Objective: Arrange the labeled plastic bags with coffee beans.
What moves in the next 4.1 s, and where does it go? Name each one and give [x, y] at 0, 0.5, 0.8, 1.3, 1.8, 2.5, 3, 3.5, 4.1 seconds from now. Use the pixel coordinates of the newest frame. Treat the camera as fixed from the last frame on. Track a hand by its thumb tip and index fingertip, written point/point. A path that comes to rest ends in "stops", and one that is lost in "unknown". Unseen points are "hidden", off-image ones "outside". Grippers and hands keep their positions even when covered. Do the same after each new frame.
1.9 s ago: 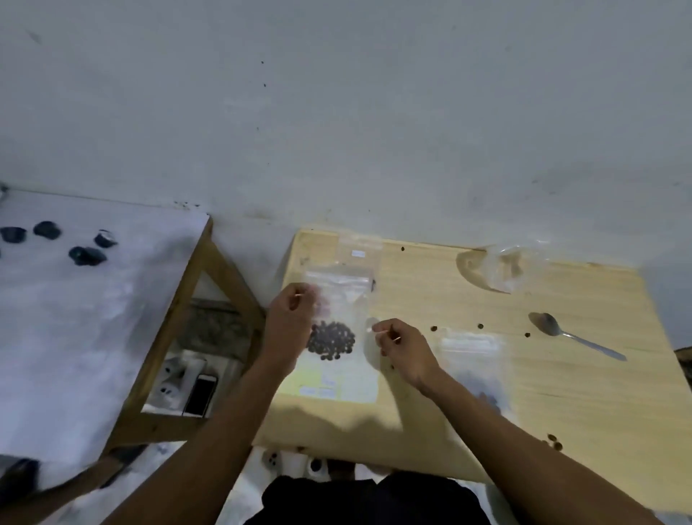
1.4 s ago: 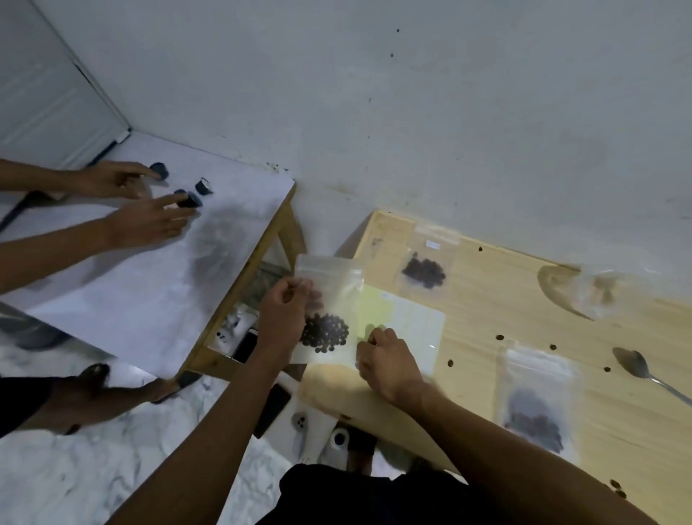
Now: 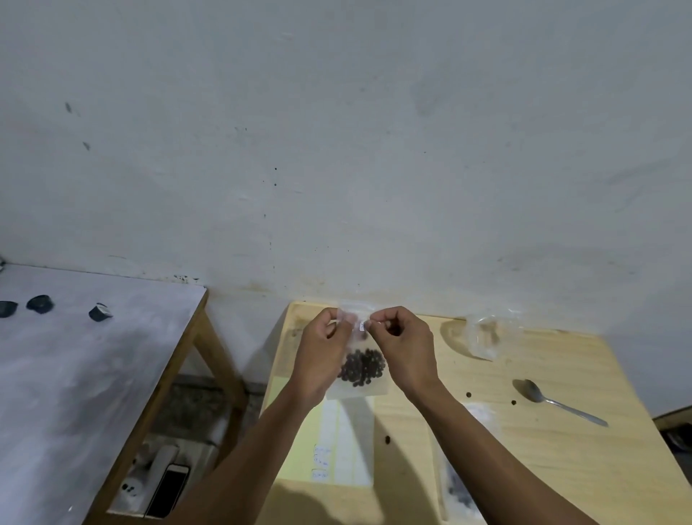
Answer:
clear zip bag of coffee beans: [361, 353] [356, 350] [356, 355] [353, 357] [349, 338] stops
clear zip bag of coffee beans: [457, 476] [457, 476] [457, 476] [457, 476] [457, 476] [457, 476] [486, 423] [376, 381] [271, 404]
small white sticker label: [362, 325] [357, 326] [357, 330] [353, 337] [348, 324] stops
left hand: [352, 315]/[356, 322] [356, 319]/[354, 317] [349, 325]/[350, 324] [339, 344]/[331, 329] [336, 352]/[323, 330] [424, 410]/[419, 402] [448, 440]/[437, 419] [347, 367]/[355, 376] [247, 380]/[253, 386]
right hand: [369, 322]/[371, 325] [359, 321]/[386, 325] [365, 327]/[377, 341] [386, 378]/[379, 357] [361, 357]/[363, 343] [470, 415]/[478, 397] [488, 442]/[500, 437] [402, 376]/[397, 393] [322, 441]/[318, 441]

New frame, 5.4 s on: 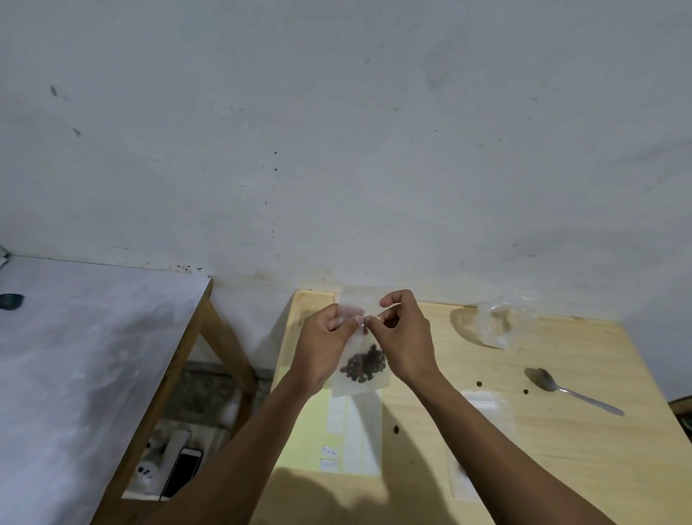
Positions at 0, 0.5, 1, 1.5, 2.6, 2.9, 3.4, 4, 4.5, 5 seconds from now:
clear zip bag of coffee beans: [362, 349] [358, 352] [358, 339] [359, 316] [363, 323] [363, 323] [363, 323] [363, 323] [363, 323] hidden
clear zip bag of coffee beans: [476, 438] [476, 438] [476, 438] [476, 438] [472, 444] [454, 415] [329, 371] [289, 378] [329, 356] [370, 341]
small white sticker label: hidden hidden hidden hidden hidden hidden hidden hidden [356, 350] [371, 310]
left hand: [361, 316]/[362, 312] [349, 322]/[355, 321] [352, 345]/[340, 329] [352, 337]/[343, 313] [458, 427]/[439, 409] [439, 393]/[439, 400] [309, 355]/[317, 364] [265, 364]/[275, 370] [308, 344]/[316, 348] [368, 312]/[373, 310]
right hand: [364, 315]/[383, 304] [369, 327]/[378, 316] [380, 372]/[385, 335] [371, 348]/[369, 333] [493, 443]/[500, 433] [480, 407]/[480, 424] [365, 407]/[364, 413] [326, 440]/[329, 449] [366, 348]/[356, 349] [374, 306]/[379, 305]

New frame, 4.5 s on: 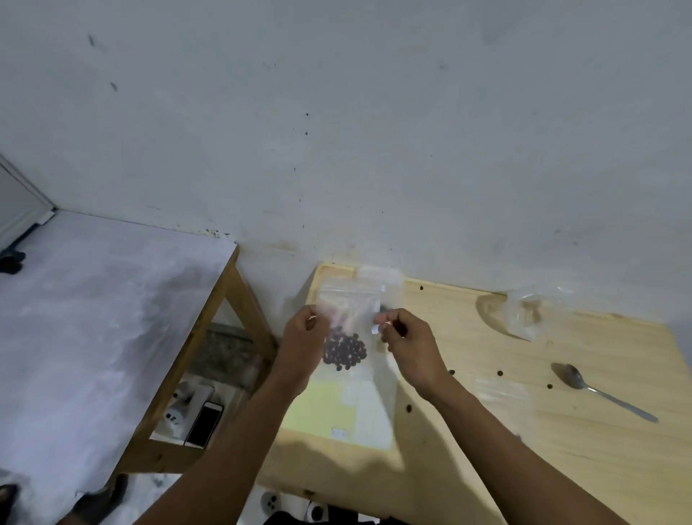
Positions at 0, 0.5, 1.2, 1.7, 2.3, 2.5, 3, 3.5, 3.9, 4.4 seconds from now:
clear zip bag of coffee beans: [348, 330] [391, 318] [394, 318] [386, 318] [388, 287] [388, 281] [394, 287] stops
clear zip bag of coffee beans: [506, 409] [506, 409] [506, 409] [506, 409] [506, 409] [506, 409] [506, 409] [534, 409] [544, 366] [393, 326]
small white sticker label: [376, 327] [394, 287] [394, 290] [381, 294] [382, 283] [380, 278] [380, 281] [380, 281] [380, 281] hidden
left hand: [328, 317]/[335, 321] [391, 289]/[397, 287] [386, 281]/[396, 287] [370, 291]/[370, 306] [372, 305]/[363, 289] [370, 299]/[360, 287] [391, 320]/[393, 310] [484, 430]/[477, 422] [480, 386]/[480, 391] [352, 317]/[364, 328]
right hand: [386, 325]/[376, 325] [399, 284]/[404, 283] [403, 286]/[416, 300] [398, 330]/[403, 310] [393, 324]/[400, 301] [388, 317]/[391, 301] [443, 346]/[450, 330] [518, 431]/[533, 425] [521, 398]/[519, 403] [398, 365]/[395, 375]

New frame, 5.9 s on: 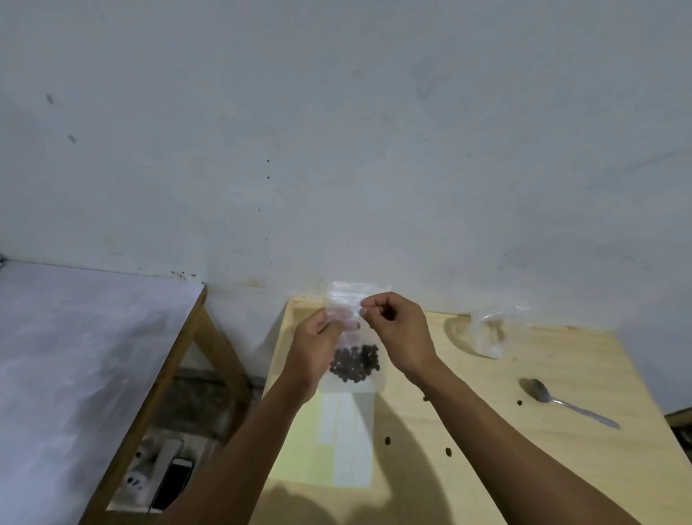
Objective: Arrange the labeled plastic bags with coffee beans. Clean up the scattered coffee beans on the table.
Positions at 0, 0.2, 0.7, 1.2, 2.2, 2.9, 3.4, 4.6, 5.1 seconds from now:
clear zip bag of coffee beans: [356, 341] [364, 334] [367, 333] [373, 338] [355, 339] [351, 333] stops
small white sticker label: [359, 311] [364, 303] [367, 299] [371, 310] [352, 318] [349, 313] stops
left hand: [343, 320]/[352, 317] [358, 301]/[368, 303] [364, 294]/[373, 299] [364, 301]/[371, 310] [343, 345]/[335, 317] [318, 349]/[312, 332] [313, 396]/[305, 369] [313, 400]/[304, 370] [365, 408]/[367, 385]
right hand: [365, 309]/[363, 307] [371, 300]/[369, 299] [372, 295]/[389, 284] [378, 310]/[387, 323] [370, 361]/[374, 341] [390, 360]/[394, 350] [391, 430]/[391, 439] [435, 402]/[427, 403] [441, 380]/[432, 379]

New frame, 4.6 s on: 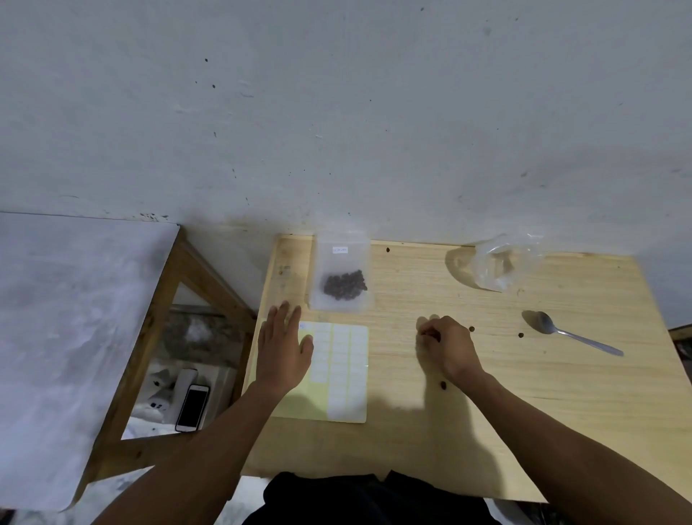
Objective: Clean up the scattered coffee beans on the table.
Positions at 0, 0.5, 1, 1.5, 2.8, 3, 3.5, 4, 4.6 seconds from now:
left hand: [307, 339]/[296, 311] [359, 347]/[361, 324] [425, 343]/[420, 309] [425, 343]/[420, 310] [421, 352]/[418, 321] [423, 350]/[419, 320] stops
right hand: [432, 338]/[424, 340] [440, 316]/[430, 316] [396, 248]/[395, 241] [394, 252]/[391, 255] [451, 385]/[453, 398] [466, 372]/[466, 372] [478, 329]/[477, 326] [502, 331]/[497, 335] [499, 385]/[507, 380]

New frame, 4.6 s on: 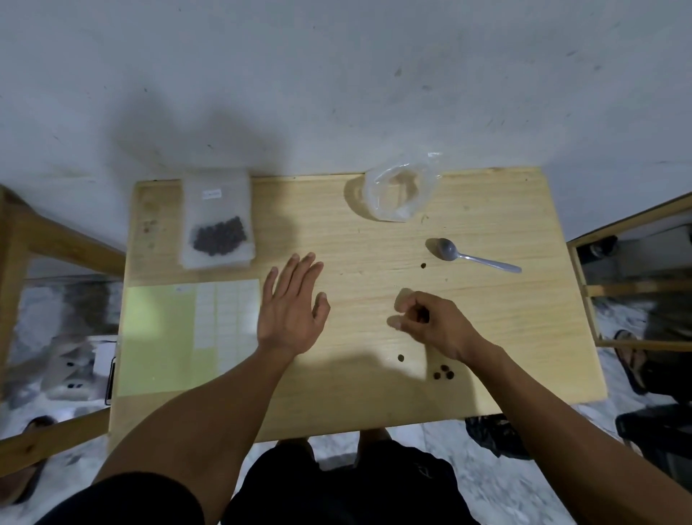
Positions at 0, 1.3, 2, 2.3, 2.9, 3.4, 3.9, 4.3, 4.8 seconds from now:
coffee bean: [437, 376] [437, 376] [437, 376] [437, 376] [437, 376] [437, 376] [437, 376] [410, 375] hidden
left hand: [319, 294]/[314, 265] [319, 294]/[316, 265] [320, 295]/[315, 266] [319, 295]/[315, 267] [317, 302]/[316, 272] [319, 301]/[317, 271] [319, 301]/[317, 272] [320, 300]/[317, 270] [334, 304]/[333, 274]
right hand: [393, 324]/[403, 317] [427, 268]/[427, 263] [439, 282]/[429, 292] [469, 335]/[456, 336] [447, 371]/[437, 368] [459, 356]/[448, 356] [428, 364]/[429, 367] [412, 373]/[415, 376] [459, 336]/[456, 341]

